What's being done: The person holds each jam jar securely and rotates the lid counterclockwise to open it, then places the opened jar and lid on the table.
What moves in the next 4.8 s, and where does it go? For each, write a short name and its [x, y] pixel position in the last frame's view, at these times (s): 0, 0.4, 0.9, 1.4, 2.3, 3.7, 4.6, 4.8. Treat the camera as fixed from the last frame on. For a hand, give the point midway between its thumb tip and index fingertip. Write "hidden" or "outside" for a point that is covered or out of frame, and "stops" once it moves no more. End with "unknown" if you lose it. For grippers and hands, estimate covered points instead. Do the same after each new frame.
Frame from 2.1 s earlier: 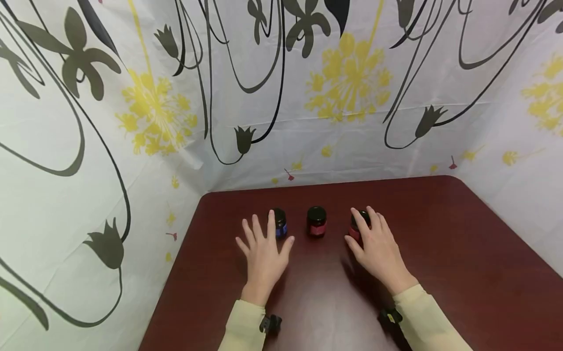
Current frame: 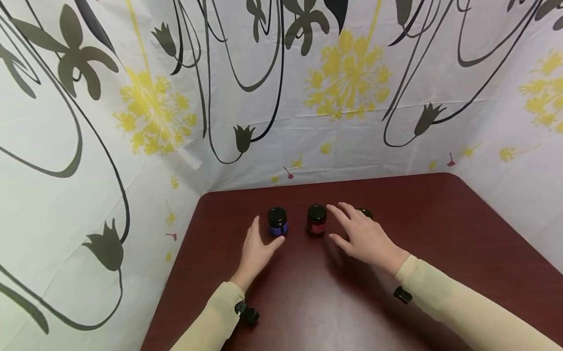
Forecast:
left hand: [276, 225] [275, 225] [278, 223] [283, 220] [288, 222] [287, 227] stops
right hand: [335, 222] [332, 224] [328, 227] [325, 225] [320, 220] stops

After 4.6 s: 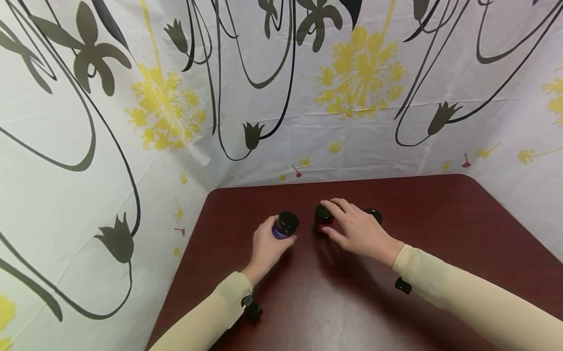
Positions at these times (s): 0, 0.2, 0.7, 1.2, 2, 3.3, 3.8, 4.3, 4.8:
small jam jar with blue label: [284, 228] [285, 228] [288, 230] [293, 232] [299, 236] [307, 241] [310, 244] [312, 247] [313, 248]
black jar lid with white underside: [289, 220] [290, 221] [295, 222] [301, 224] [307, 229] [315, 233] [318, 236] stops
left hand: [295, 228] [295, 228] [298, 229] [304, 232] [311, 237] [319, 243] [324, 245] [326, 249] [327, 249]
right hand: [328, 216] [327, 216] [325, 216] [326, 217] [326, 225] [326, 235] [328, 237] [331, 239] [331, 241]

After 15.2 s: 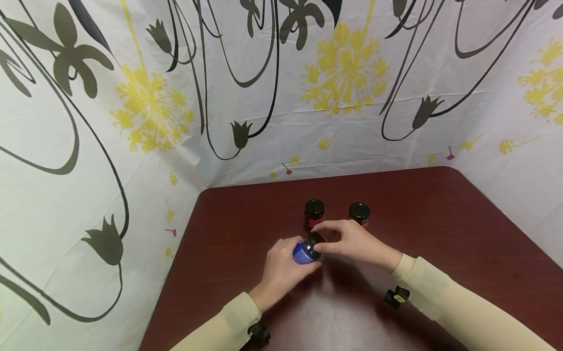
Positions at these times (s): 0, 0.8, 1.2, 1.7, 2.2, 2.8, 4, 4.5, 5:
small jam jar with blue label: [305, 252] [304, 252] [304, 252] [304, 252] [303, 251] [300, 251] [293, 248] [287, 246] [278, 245]
black jar lid with white underside: [315, 243] [315, 241] [317, 242] [320, 243] [324, 244] [328, 247] [341, 253] [348, 255] [359, 255]
left hand: [319, 253] [317, 253] [317, 253] [316, 252] [314, 251] [310, 250] [303, 246] [298, 246] [289, 244]
right hand: [319, 241] [319, 241] [321, 244] [324, 244] [325, 245] [331, 248] [348, 255] [357, 257] [368, 260]

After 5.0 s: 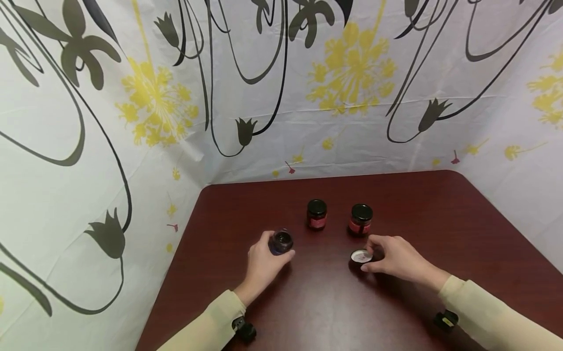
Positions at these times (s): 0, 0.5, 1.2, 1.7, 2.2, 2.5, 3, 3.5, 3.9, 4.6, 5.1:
small jam jar with blue label: [281, 244] [272, 240] [263, 234] [256, 231] [251, 230] stops
black jar lid with white underside: [362, 256] [373, 258] [389, 255] [400, 253] [412, 250] [419, 249] stops
left hand: [292, 243] [283, 239] [274, 233] [267, 230] [261, 228] stops
right hand: [371, 262] [383, 264] [399, 262] [408, 261] [420, 259] [427, 258] [431, 258] [431, 261] [430, 261] [430, 259] [432, 254]

